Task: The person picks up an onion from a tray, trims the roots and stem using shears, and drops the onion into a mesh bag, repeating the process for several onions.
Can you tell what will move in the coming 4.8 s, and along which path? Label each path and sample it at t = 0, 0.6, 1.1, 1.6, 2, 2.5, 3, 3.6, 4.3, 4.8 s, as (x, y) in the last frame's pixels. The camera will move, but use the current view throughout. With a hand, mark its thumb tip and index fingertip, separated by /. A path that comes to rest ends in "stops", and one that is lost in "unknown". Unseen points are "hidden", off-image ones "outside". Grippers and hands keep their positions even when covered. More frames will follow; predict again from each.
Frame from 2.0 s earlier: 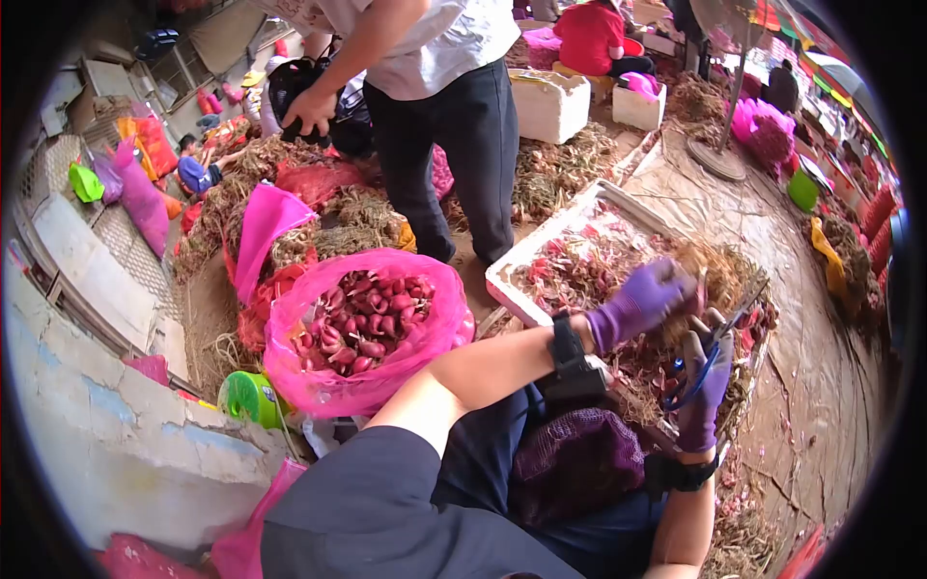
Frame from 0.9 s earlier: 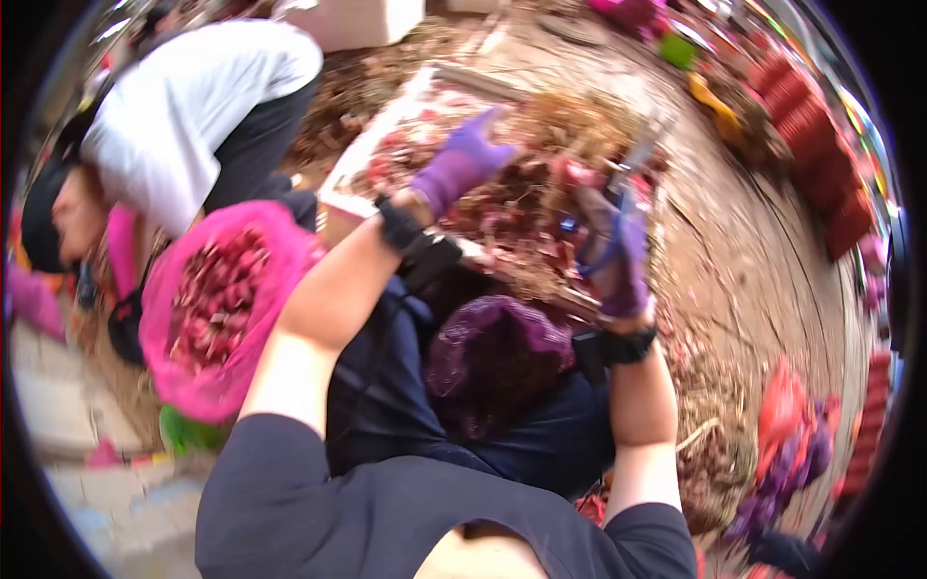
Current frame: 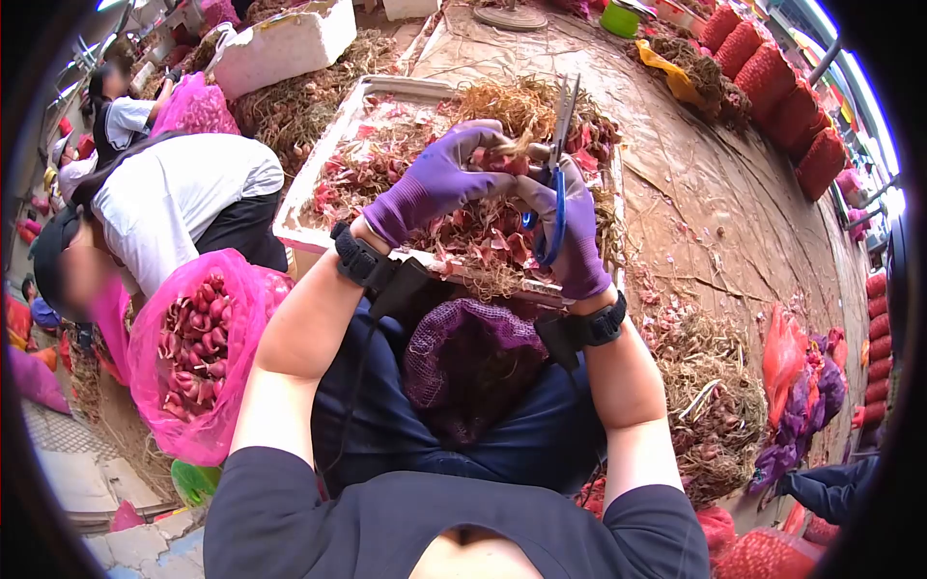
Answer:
blue-handled shears: (553, 171) (539, 175) (549, 173) (557, 180) (574, 159) (582, 173) (580, 175) (571, 169) (579, 179) (489, 214)
small red onion: (521, 162) (515, 174) (513, 169) (509, 172) (530, 165) (534, 163) (545, 168) (529, 173) (547, 165) (436, 129)
left hand: (505, 170)/(510, 137) (505, 171)/(508, 156) (502, 177)/(515, 157) (495, 175)/(493, 174) (512, 163)/(515, 163) (533, 182)/(527, 155) (484, 163)/(485, 152) (516, 187)/(517, 172) (493, 160)/(500, 148) (430, 115)/(439, 102)
right hand: (519, 179)/(530, 151) (506, 182)/(534, 155) (524, 173)/(528, 157) (525, 186)/(520, 170) (543, 169)/(532, 158) (551, 172)/(527, 177) (567, 164)/(546, 160) (539, 168)/(545, 155) (556, 169)/(557, 151) (479, 199)/(471, 222)

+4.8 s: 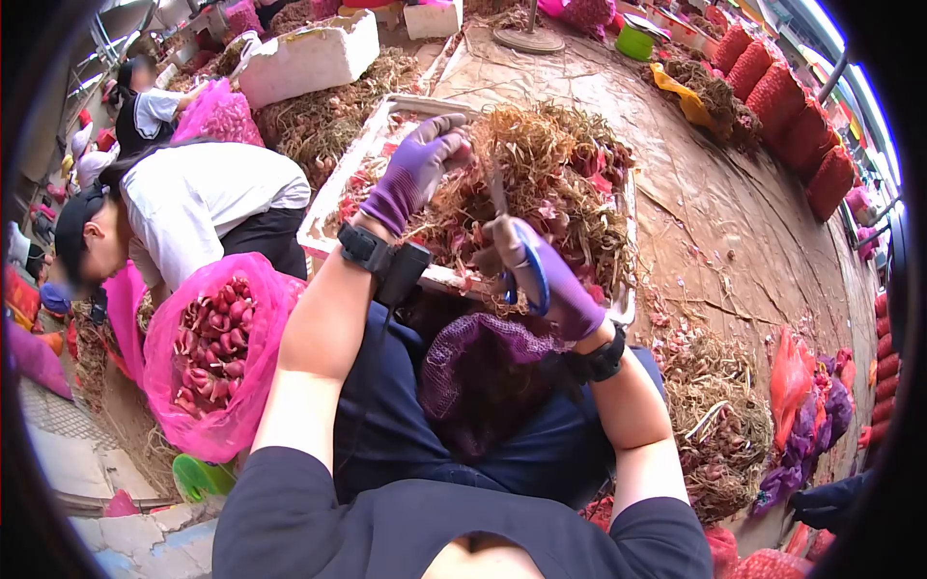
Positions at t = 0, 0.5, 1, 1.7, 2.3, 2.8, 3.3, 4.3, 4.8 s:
blue-handled shears: (510, 232) (510, 223) (533, 213) (565, 189) (573, 189) (584, 194) (574, 191) (568, 185) (605, 193)
small red onion: (461, 151) (484, 157) (493, 175) (521, 196) (534, 200) (548, 199) (543, 187) (548, 192) (553, 196)
left hand: (456, 137)/(464, 124) (490, 170)/(491, 131) (491, 163)/(492, 147) (514, 195)/(542, 189) (521, 205)/(531, 193) (545, 221)/(537, 189) (537, 210)/(534, 164) (555, 207)/(563, 175) (532, 186)/(554, 178)
right hand: (502, 217)/(492, 239) (486, 223)/(503, 235) (508, 206)/(522, 229) (535, 200)/(555, 174) (549, 200)/(559, 174) (563, 203)/(560, 183) (546, 203)/(553, 175) (540, 199)/(559, 178) (573, 205)/(580, 179)

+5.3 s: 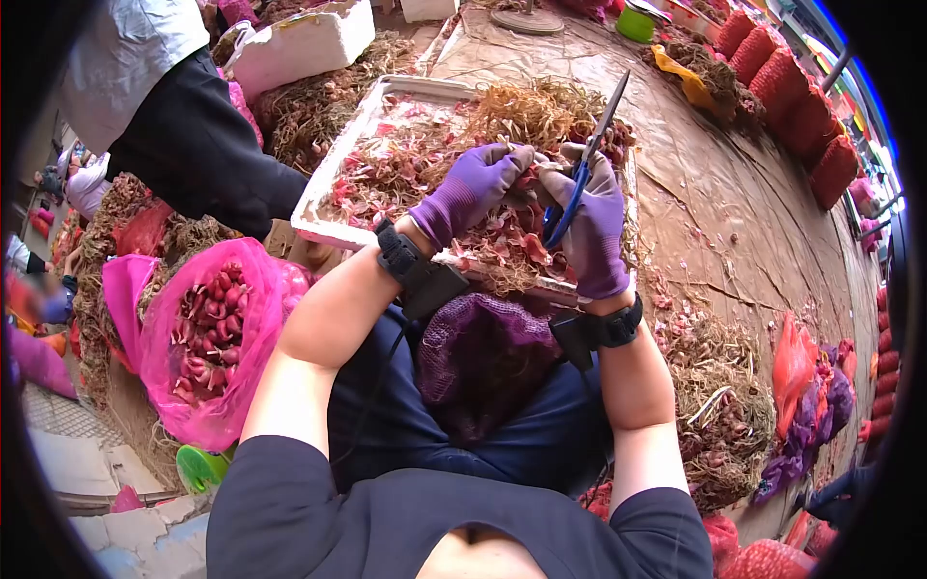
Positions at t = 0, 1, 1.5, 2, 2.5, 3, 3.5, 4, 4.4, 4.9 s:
blue-handled shears: (582, 166) (565, 170) (569, 169) (551, 171) (576, 168) (545, 186) (577, 168) (615, 165) (532, 179) (533, 187)
small red onion: (533, 168) (542, 174) (544, 172) (530, 171) (531, 170) (536, 168) (536, 177) (489, 143) (466, 122) (488, 147)
left hand: (527, 150)/(540, 171) (526, 181)/(537, 173) (533, 178)/(521, 174) (528, 185)/(515, 177) (512, 165)/(508, 172) (527, 183)/(537, 185) (524, 169)/(534, 170) (494, 134)/(499, 142) (450, 109)/(470, 124) (478, 126)/(487, 152)
right hand: (552, 170)/(562, 149) (537, 184)/(548, 148) (540, 188)/(553, 156) (527, 194)/(537, 154) (543, 185)/(567, 141) (529, 190)/(538, 158) (549, 175)/(566, 146) (572, 159)/(588, 136) (496, 205)/(536, 174) (506, 197)/(534, 188)

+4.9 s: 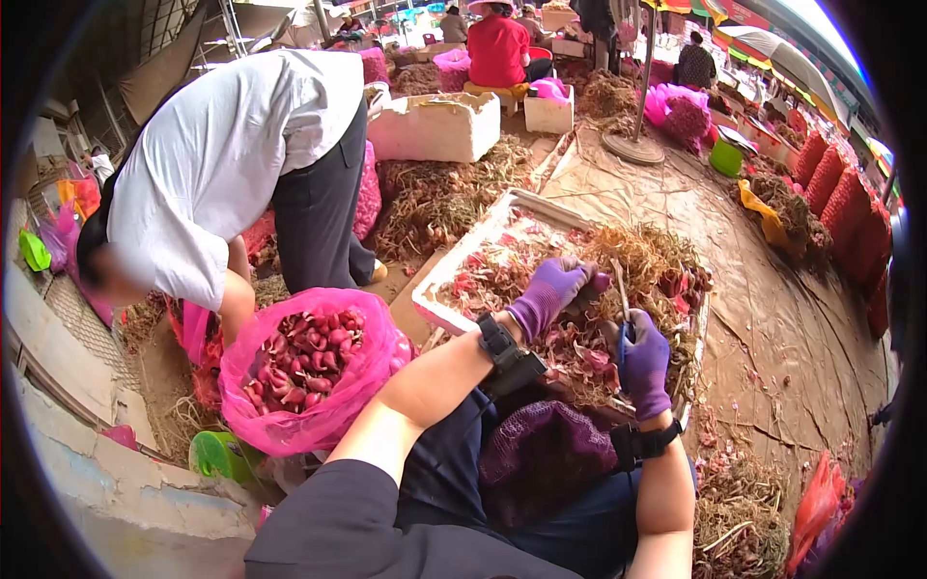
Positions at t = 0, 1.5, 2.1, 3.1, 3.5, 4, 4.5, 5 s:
blue-handled shears: (626, 321) (643, 306) (691, 307) (672, 313) (629, 330) (615, 334) (647, 333) (640, 341)
small red onion: (598, 282) (614, 320) (681, 316) (634, 326) (587, 269) (588, 271) (566, 256) hidden
left hand: (595, 263)/(596, 286) (614, 299)/(611, 320) (597, 276)/(605, 294) (626, 331)/(631, 336) (587, 258)/(599, 258) (598, 279)/(593, 243) (575, 266)/(574, 262) (354, 303)/(358, 296)
right hand: (604, 326)/(625, 322) (625, 317)/(645, 297) (673, 311)/(688, 296) (651, 311)/(660, 294) (610, 329)/(628, 330) (594, 340)/(614, 335) (628, 330)/(637, 301) (625, 322)/(619, 318)

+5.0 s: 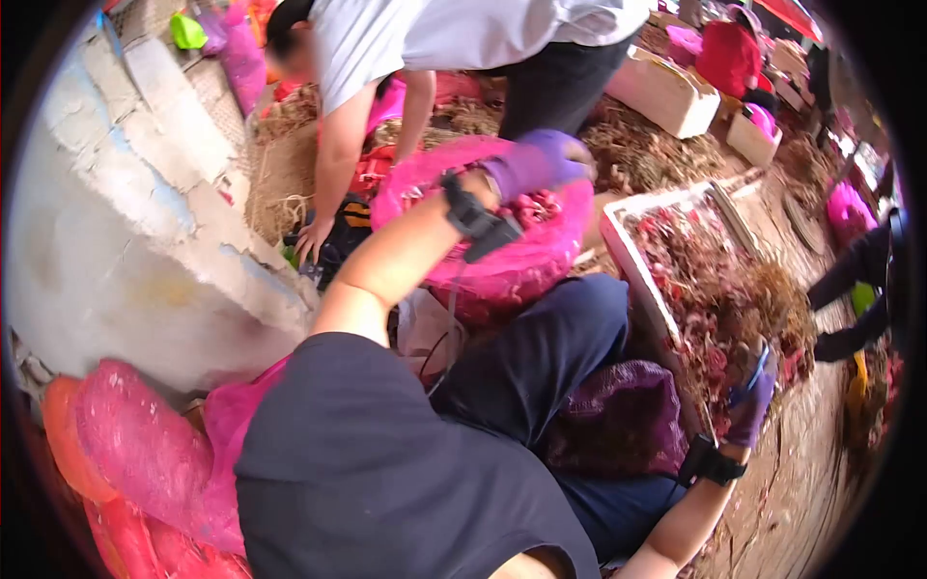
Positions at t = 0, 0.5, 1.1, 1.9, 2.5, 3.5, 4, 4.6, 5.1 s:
blue-handled shears: (756, 369) (785, 373) (771, 352) (738, 343) (731, 344) (765, 335) (767, 361) (780, 352) (788, 358)
small red onion: hidden hidden hidden (741, 278) (735, 262) (742, 283) (762, 329) (762, 327) (764, 334)
left hand: (590, 174)/(589, 173) (714, 262)/(708, 253) (724, 259)/(729, 258) (740, 284)/(735, 262) (749, 273)/(724, 245) (741, 287)/(745, 280) (762, 336)/(765, 332) (762, 320)/(756, 315) (763, 313)/(758, 309)
right hand: (758, 344)/(753, 339) (787, 353)/(776, 356) (773, 334)/(758, 341) (742, 332)/(718, 341) (742, 327)/(711, 340) (756, 322)/(753, 326) (769, 342)/(782, 330) (767, 334)/(775, 330) (771, 348)/(783, 341)

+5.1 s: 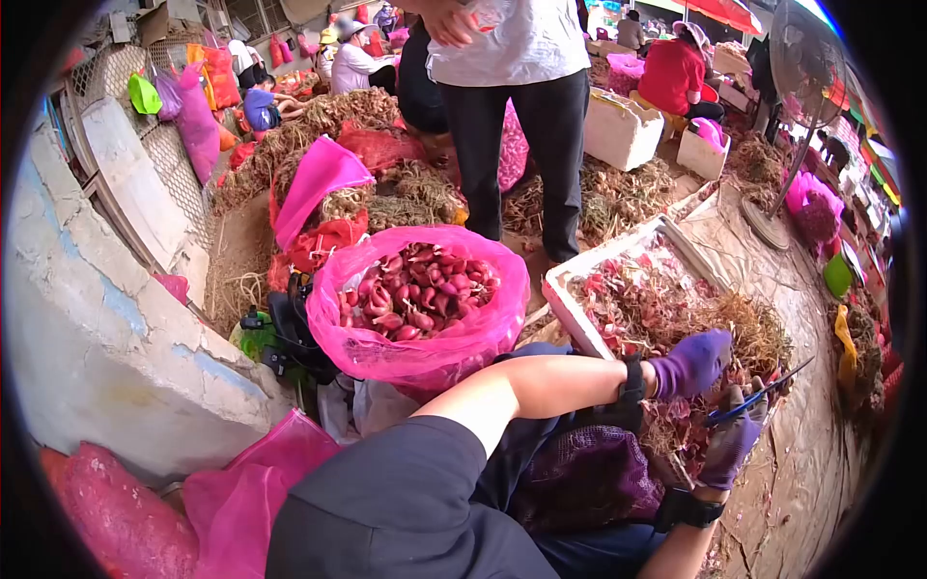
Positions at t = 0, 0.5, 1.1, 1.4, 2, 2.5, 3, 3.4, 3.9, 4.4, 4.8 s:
blue-handled shears: (759, 394) (759, 392) (746, 388) (746, 386) (751, 390) (754, 390) (763, 394) (760, 394) (713, 384) (717, 386) (733, 383)
small red onion: (730, 376) (734, 377) (719, 383) (729, 381) (730, 373) (726, 374) (733, 373) (727, 373) (706, 308) (715, 338) (712, 347)
left hand: (726, 355)/(720, 352) (725, 373)/(729, 369) (720, 366)/(710, 366) (742, 379)/(734, 382) (728, 368)/(726, 369) (720, 358)/(717, 359) (725, 324)/(717, 319) (734, 358)/(732, 367) (697, 296)/(705, 305) (713, 322)/(711, 330) (711, 337)/(710, 341)
right hand: (738, 389)/(752, 377) (740, 391)/(756, 375) (724, 388)/(745, 374) (729, 387)/(748, 373) (733, 387)/(750, 373) (735, 388)/(751, 374) (744, 391)/(760, 376) (747, 388)/(757, 374) (684, 388)/(718, 382) (697, 383)/(718, 388) (719, 380)/(725, 386)

